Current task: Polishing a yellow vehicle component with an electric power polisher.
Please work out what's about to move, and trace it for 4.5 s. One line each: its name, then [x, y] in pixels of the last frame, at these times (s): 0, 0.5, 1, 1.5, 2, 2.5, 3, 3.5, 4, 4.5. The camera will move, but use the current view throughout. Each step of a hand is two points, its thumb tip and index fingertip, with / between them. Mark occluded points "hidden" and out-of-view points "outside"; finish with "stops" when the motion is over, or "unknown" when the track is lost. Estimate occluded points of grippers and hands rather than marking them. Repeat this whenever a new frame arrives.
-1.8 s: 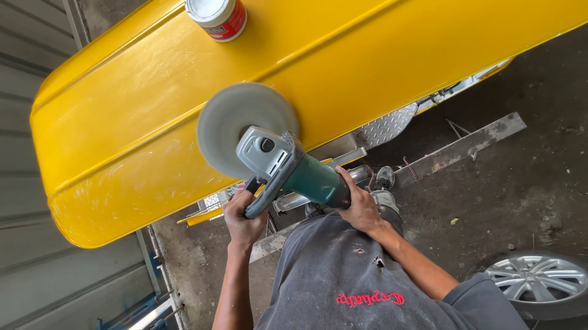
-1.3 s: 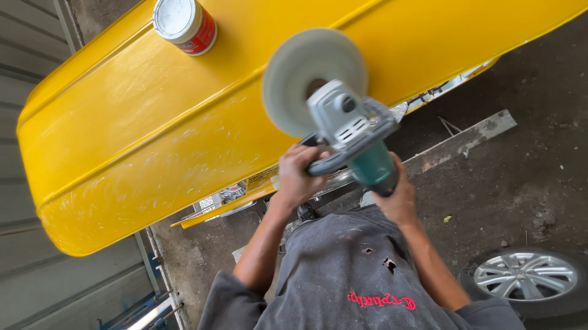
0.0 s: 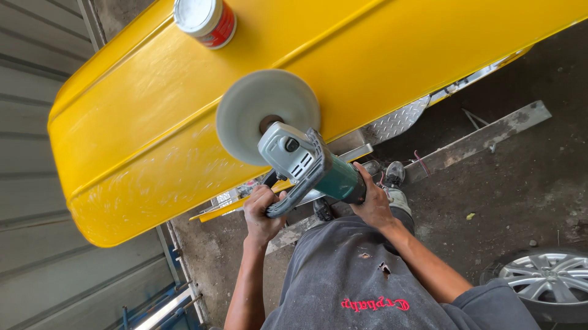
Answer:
teal electric polisher with round pad: [308, 162] [375, 148] [414, 126] [322, 156] [265, 178] [335, 154] [396, 120] [293, 122] [227, 141] [198, 157]
left hand: [284, 194]/[273, 206] [359, 174]/[349, 187] [397, 173]/[395, 163] [302, 189]/[294, 201] [244, 213]/[236, 221] [311, 180]/[308, 174] [349, 122]/[347, 115] [232, 112]/[241, 115] [174, 137]/[182, 144] [156, 159]/[162, 167]
right hand: [348, 200]/[358, 163] [398, 192]/[419, 155] [429, 189]/[456, 149] [371, 200]/[379, 158] [328, 214]/[322, 173] [394, 224]/[407, 174] [475, 200]/[493, 140] [376, 176]/[374, 124] [304, 183]/[291, 130] [277, 198]/[264, 144]

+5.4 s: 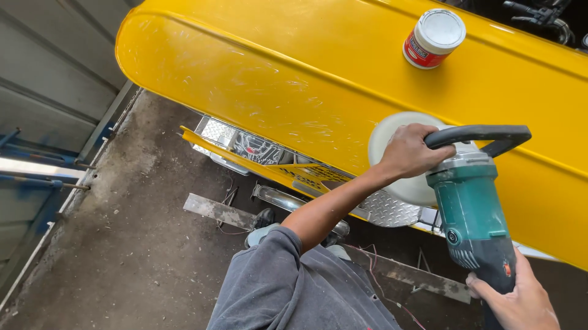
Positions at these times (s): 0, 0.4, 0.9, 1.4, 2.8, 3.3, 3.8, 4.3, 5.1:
teal electric polisher with round pad: [461, 182] [449, 171] [393, 128] [346, 115] [337, 100] [344, 116] [392, 169] [427, 200] [347, 147]
left hand: [451, 148]/[440, 150] [435, 129]/[424, 132] [359, 89]/[350, 97] [304, 76]/[295, 84] [286, 54]/[278, 62] [294, 70]/[287, 78] [352, 134]/[345, 140] [406, 181]/[401, 178] [313, 128]/[310, 131]
right hand: [471, 276]/[496, 243] [455, 264]/[481, 227] [403, 220]/[436, 177] [361, 205]/[393, 163] [355, 186]/[386, 143] [359, 203]/[392, 160] [387, 264]/[428, 225] [399, 293]/[447, 267] [344, 237]/[383, 203]

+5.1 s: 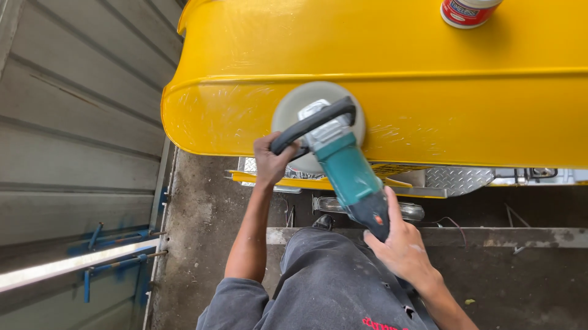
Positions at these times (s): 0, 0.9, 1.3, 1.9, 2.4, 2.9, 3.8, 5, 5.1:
teal electric polisher with round pad: [335, 147] [390, 141] [465, 155] [328, 125] [290, 129] [343, 134] [481, 144] [359, 143] [377, 147]
left hand: [296, 143]/[296, 147] [342, 117]/[337, 124] [430, 118]/[428, 117] [279, 112]/[275, 121] [249, 127]/[245, 133] [310, 139]/[297, 145] [457, 142]/[440, 139] [317, 138]/[313, 146] [335, 140]/[332, 144]
right hand: [369, 234]/[394, 186] [404, 239]/[443, 194] [453, 254]/[508, 219] [365, 212]/[392, 162] [325, 200]/[342, 160] [358, 207]/[380, 175] [447, 222]/[477, 200] [393, 222]/[410, 183] [405, 232]/[424, 193]

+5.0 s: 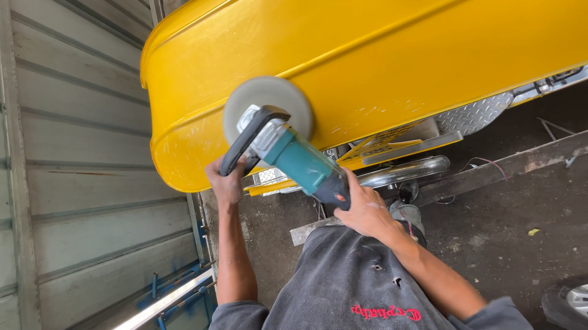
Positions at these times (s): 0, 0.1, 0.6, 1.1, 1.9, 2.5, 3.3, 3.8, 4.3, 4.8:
teal electric polisher with round pad: [280, 147] [296, 144] [394, 139] [356, 127] [261, 153] [323, 151] [273, 172] [316, 158] [373, 145] [269, 154]
left hand: [241, 157]/[242, 164] [257, 153]/[257, 157] [362, 138]/[357, 133] [328, 138]/[315, 140] [239, 179]/[225, 188] [299, 178]/[286, 184] [255, 207]/[246, 213] [296, 192]/[288, 199] [343, 191]/[341, 184] [251, 189]/[241, 194]
right hand: [339, 210]/[344, 165] [351, 215]/[359, 170] [407, 235]/[422, 217] [384, 213]/[396, 191] [307, 203]/[316, 167] [339, 203]/[355, 173] [310, 206]/[321, 173] [336, 202]/[350, 173] [372, 200]/[386, 180] [320, 200]/[325, 163]

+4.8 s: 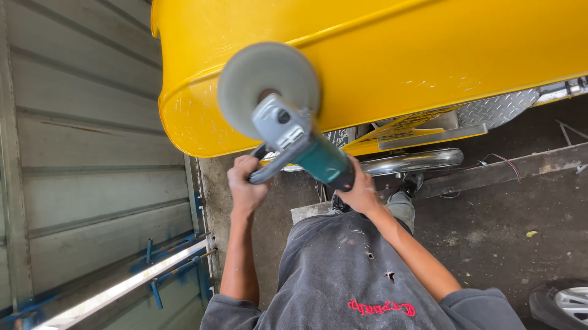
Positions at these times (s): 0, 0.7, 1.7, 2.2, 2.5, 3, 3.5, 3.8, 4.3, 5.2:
teal electric polisher with round pad: [291, 137] [310, 130] [292, 134] [324, 125] [365, 125] [385, 136] [409, 139] [426, 142] [366, 144] [424, 129]
left hand: [270, 170]/[260, 175] [283, 153]/[272, 158] [266, 163]/[255, 167] [295, 148]/[286, 152] [337, 141]/[326, 144] [363, 163]/[357, 165] [392, 175]/[394, 170] [414, 180]/[414, 177] [356, 172]/[345, 183] [406, 151]/[394, 153]
right hand: [337, 189]/[347, 152] [347, 194]/[361, 157] [338, 188]/[347, 150] [352, 192]/[368, 156] [375, 192]/[395, 164] [382, 196]/[402, 171] [391, 200]/[410, 179] [400, 201]/[420, 183] [384, 200]/[402, 169] [418, 199]/[439, 174]

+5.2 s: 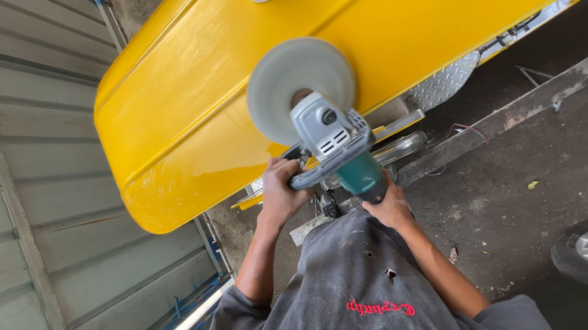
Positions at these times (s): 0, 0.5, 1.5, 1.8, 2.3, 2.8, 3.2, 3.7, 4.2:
teal electric polisher with round pad: [331, 139] [272, 163] [323, 143] [271, 164] [255, 182] [286, 166] [335, 130] [328, 139] [285, 159]
left hand: [307, 172]/[297, 178] [257, 200]/[247, 209] [302, 191]/[291, 186] [249, 203]/[244, 208] [241, 217]/[233, 228] [268, 208]/[263, 213] [317, 183]/[307, 177] [308, 193]/[299, 188] [269, 199]/[262, 206]
right hand: [363, 200]/[374, 168] [334, 202]/[335, 162] [363, 205]/[371, 178] [328, 206]/[331, 172] [320, 214]/[313, 176] [348, 212]/[344, 175] [381, 193]/[387, 168] [379, 194]/[387, 168] [348, 199]/[348, 161]

